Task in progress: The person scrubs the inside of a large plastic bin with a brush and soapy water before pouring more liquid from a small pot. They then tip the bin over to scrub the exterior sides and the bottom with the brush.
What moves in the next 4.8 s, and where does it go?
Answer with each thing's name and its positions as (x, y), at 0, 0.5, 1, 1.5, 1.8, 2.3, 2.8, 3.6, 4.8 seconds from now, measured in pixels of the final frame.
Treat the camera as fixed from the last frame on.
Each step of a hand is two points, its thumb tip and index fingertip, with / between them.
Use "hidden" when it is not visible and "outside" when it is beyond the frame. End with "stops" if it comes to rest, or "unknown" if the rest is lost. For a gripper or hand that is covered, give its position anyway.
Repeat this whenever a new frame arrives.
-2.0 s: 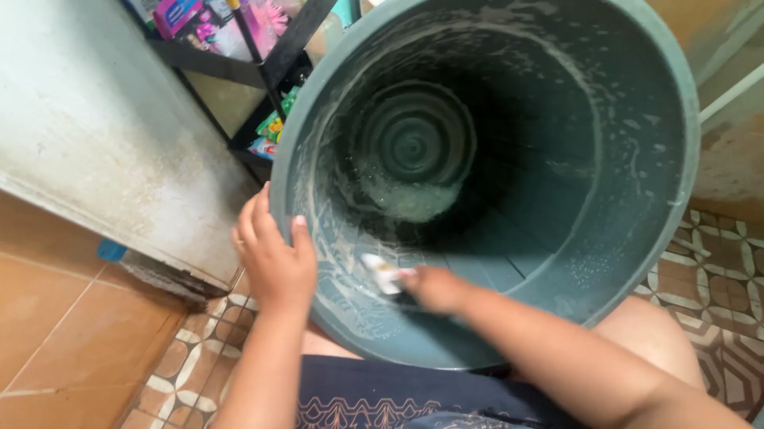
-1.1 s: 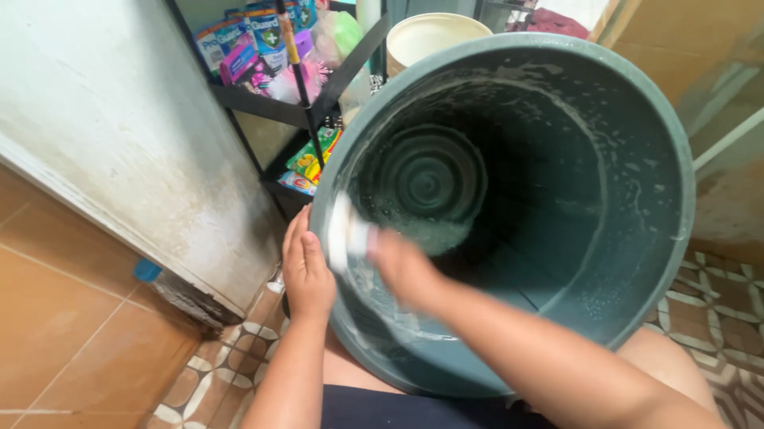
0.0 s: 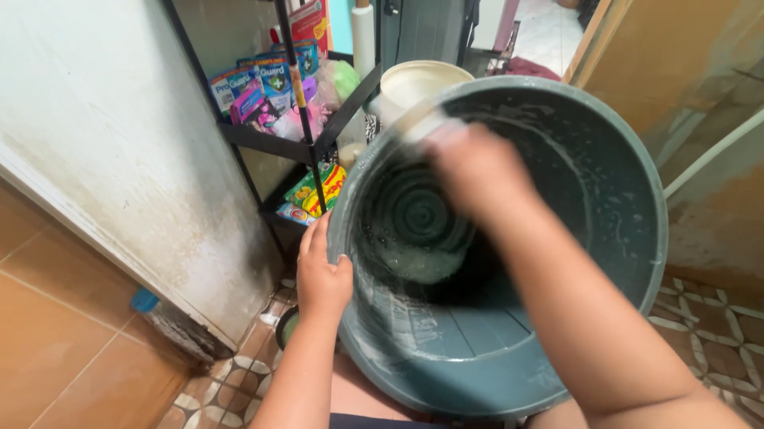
large gray-green plastic bin: (492, 242) (495, 249) (489, 244) (486, 243) (494, 246) (494, 236) (497, 229) (485, 226) (467, 215)
white scrub brush: (427, 127) (393, 148) (477, 94) (690, 172) (498, 83) (375, 159) (370, 281) (477, 264) hidden
left hand: (343, 256)/(330, 210) (345, 255)/(333, 208) (344, 255)/(331, 211) (349, 254)/(334, 212) (354, 252)/(336, 213) (305, 255)/(291, 206) (346, 249)/(297, 210) (445, 287)/(428, 261) (433, 276)/(419, 250)
right hand: (433, 154)/(445, 158) (441, 147)/(460, 153) (519, 109)/(524, 124) (705, 189)/(699, 210) (506, 106)/(514, 115) (382, 190)/(412, 186) (387, 301)/(404, 293) (475, 263)/(485, 264) (435, 266)/(438, 254)

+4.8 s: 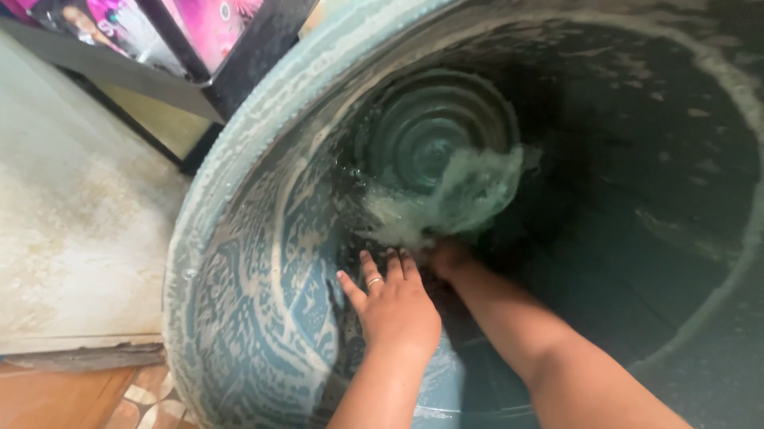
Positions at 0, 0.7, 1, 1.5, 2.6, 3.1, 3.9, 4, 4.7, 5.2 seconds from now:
large gray-green plastic bin: (483, 209) (509, 235) (511, 241) (512, 252) (530, 270) (531, 271) (537, 269) (539, 271) (571, 397) (548, 336)
white scrub brush: hidden (477, 257) (464, 284) (481, 281) (444, 387) (501, 428) (451, 421) (519, 421) (369, 375) (316, 267)
left hand: (411, 300)/(398, 251) (413, 302)/(400, 253) (415, 300)/(402, 250) (418, 304)/(404, 253) (414, 301)/(400, 250) (417, 302)/(402, 249) (417, 300)/(401, 244) (416, 299)/(401, 241) (251, 275)/(204, 198) (207, 242)/(209, 184)
right hand: (427, 246)/(434, 228) (467, 256)/(485, 259) (471, 275)/(482, 277) (476, 289)/(485, 293) (457, 392)/(480, 391) outside/(536, 416) outside/(492, 415) outside/(545, 411) (396, 386)/(404, 383) (352, 289)/(346, 313)

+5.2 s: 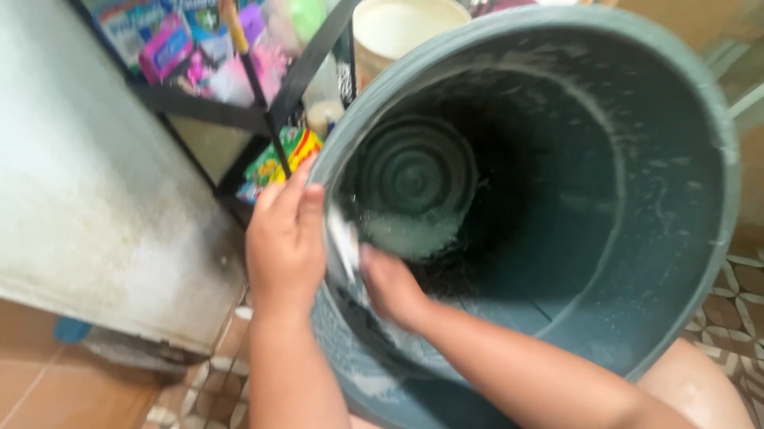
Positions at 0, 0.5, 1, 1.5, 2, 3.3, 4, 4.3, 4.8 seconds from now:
large gray-green plastic bin: (507, 214) (509, 223) (505, 233) (492, 229) (484, 221) (499, 234) (477, 214) (452, 226) (451, 211)
white scrub brush: (346, 242) (444, 128) (571, 133) (571, 163) (583, 268) (351, 325) (434, 268) (426, 256) (429, 262)
left hand: (315, 190)/(306, 163) (336, 202)/(315, 168) (344, 206)/(324, 169) (341, 206)/(322, 172) (348, 203)/(333, 169) (389, 136)/(391, 97) (327, 223)/(304, 198) (323, 208)/(302, 185) (390, 169)/(371, 144)
right hand: (376, 253)/(372, 276) (487, 134)/(446, 151) (592, 120)/(550, 108) (609, 153)/(571, 155) (574, 267)/(597, 276) (362, 346)/(373, 352) (438, 285)/(451, 271) (425, 274)/(443, 266) (429, 268)/(434, 265)

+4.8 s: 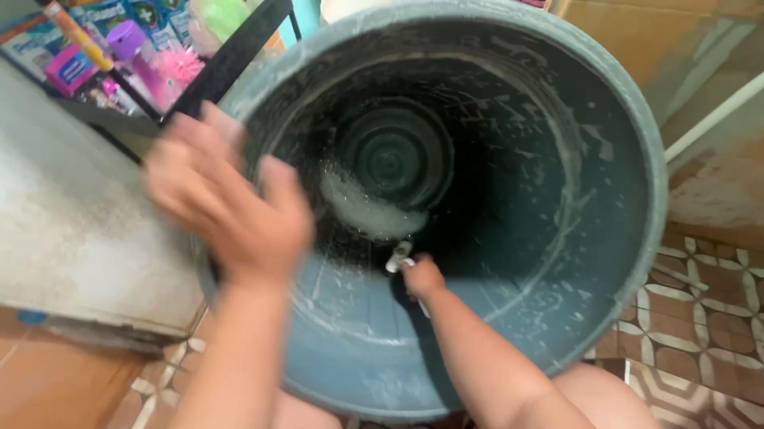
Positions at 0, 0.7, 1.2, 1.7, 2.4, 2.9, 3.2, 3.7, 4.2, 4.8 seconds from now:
large gray-green plastic bin: (430, 205) (431, 200) (428, 192) (429, 190) (449, 188) (452, 195) (456, 195) (433, 191) (457, 192) (467, 197)
white scrub brush: (402, 259) hidden hidden hidden (397, 241) (423, 243) (406, 247) (408, 254) (410, 261) (433, 251)
left hand: (282, 172)/(250, 145) (382, 238)/(364, 211) (378, 236)/(358, 206) (375, 234)/(354, 205) (375, 237)/(354, 208) (378, 239)/(358, 211) (380, 239)/(360, 209) (382, 229)/(365, 196) (377, 244)/(351, 204) (367, 242)/(352, 206)
right hand: (401, 266)/(410, 262) (401, 227)/(407, 227) (419, 213)/(427, 212) (410, 220)/(415, 214) (402, 238)/(408, 241) (432, 232)/(440, 237) (405, 244)/(413, 250) (390, 227)/(398, 215) (406, 249)/(411, 251) (425, 262)/(438, 268)

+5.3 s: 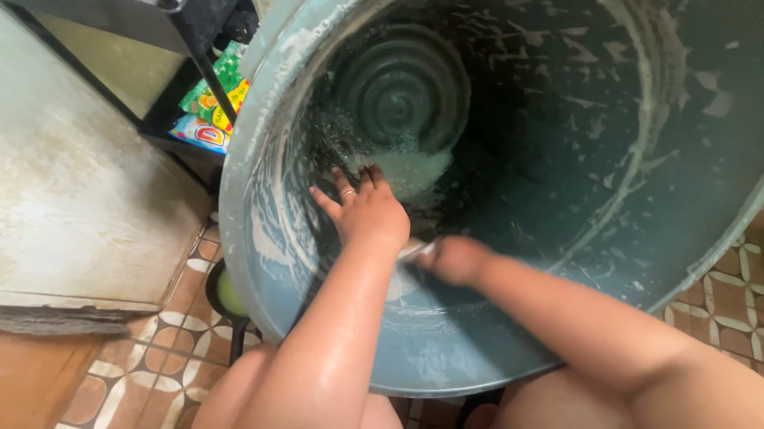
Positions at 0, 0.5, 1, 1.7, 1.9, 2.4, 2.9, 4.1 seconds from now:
large gray-green plastic bin: (477, 164) (479, 169) (485, 170) (482, 169) (486, 168) (486, 170) (482, 173) (510, 170)
white scrub brush: (414, 250) (408, 297) (417, 307) (408, 301) (443, 300) (461, 269) (480, 221) (437, 352)
left hand: (384, 204)/(367, 162) (387, 209)/(371, 164) (390, 210)/(372, 165) (396, 210)/(380, 163) (395, 212)/(381, 164) (401, 213)/(384, 168) (398, 213)/(382, 168) (445, 163)/(441, 102)
right hand: (418, 259)/(432, 265) (411, 304)/(424, 304) (436, 318)/(442, 310) (414, 313)/(422, 304) (464, 304)/(475, 297) (471, 270)/(482, 265) (470, 230)/(478, 242) (462, 364)/(475, 351)

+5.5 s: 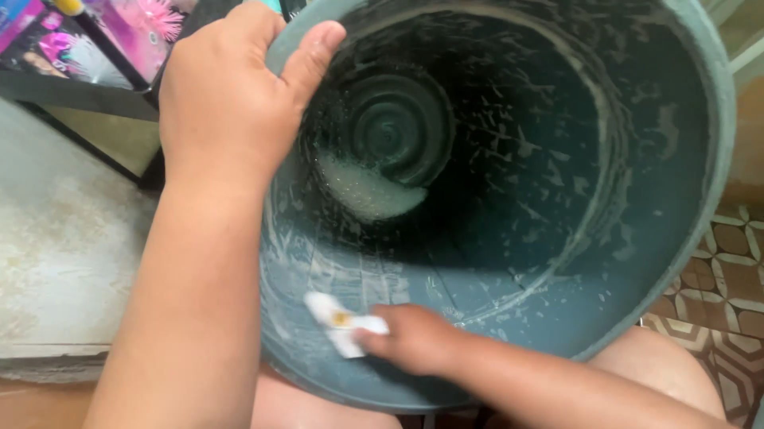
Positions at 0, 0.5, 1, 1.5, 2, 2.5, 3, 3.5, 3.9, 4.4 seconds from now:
large gray-green plastic bin: (477, 179) (453, 173) (417, 147) (410, 156) (415, 160) (420, 164) (431, 171) (416, 165) (415, 165) (421, 158)
white scrub brush: (344, 323) (397, 240) (395, 223) (394, 208) (392, 194) (401, 208) (416, 216) (431, 204) (440, 196) (469, 188)
left hand: (328, 31)/(274, 41) (394, 243)/(377, 214) (403, 245)/(388, 221) (406, 230)/(389, 210) unknown
right hand: (363, 336)/(374, 331) (397, 237)/(406, 234) (378, 195)/(386, 189) (384, 188)/(393, 182) (398, 190)/(406, 175) (408, 195)/(425, 190) (409, 263)/(419, 249) (516, 189)/(528, 158) (499, 217)/(495, 194) (494, 191)/(496, 172)

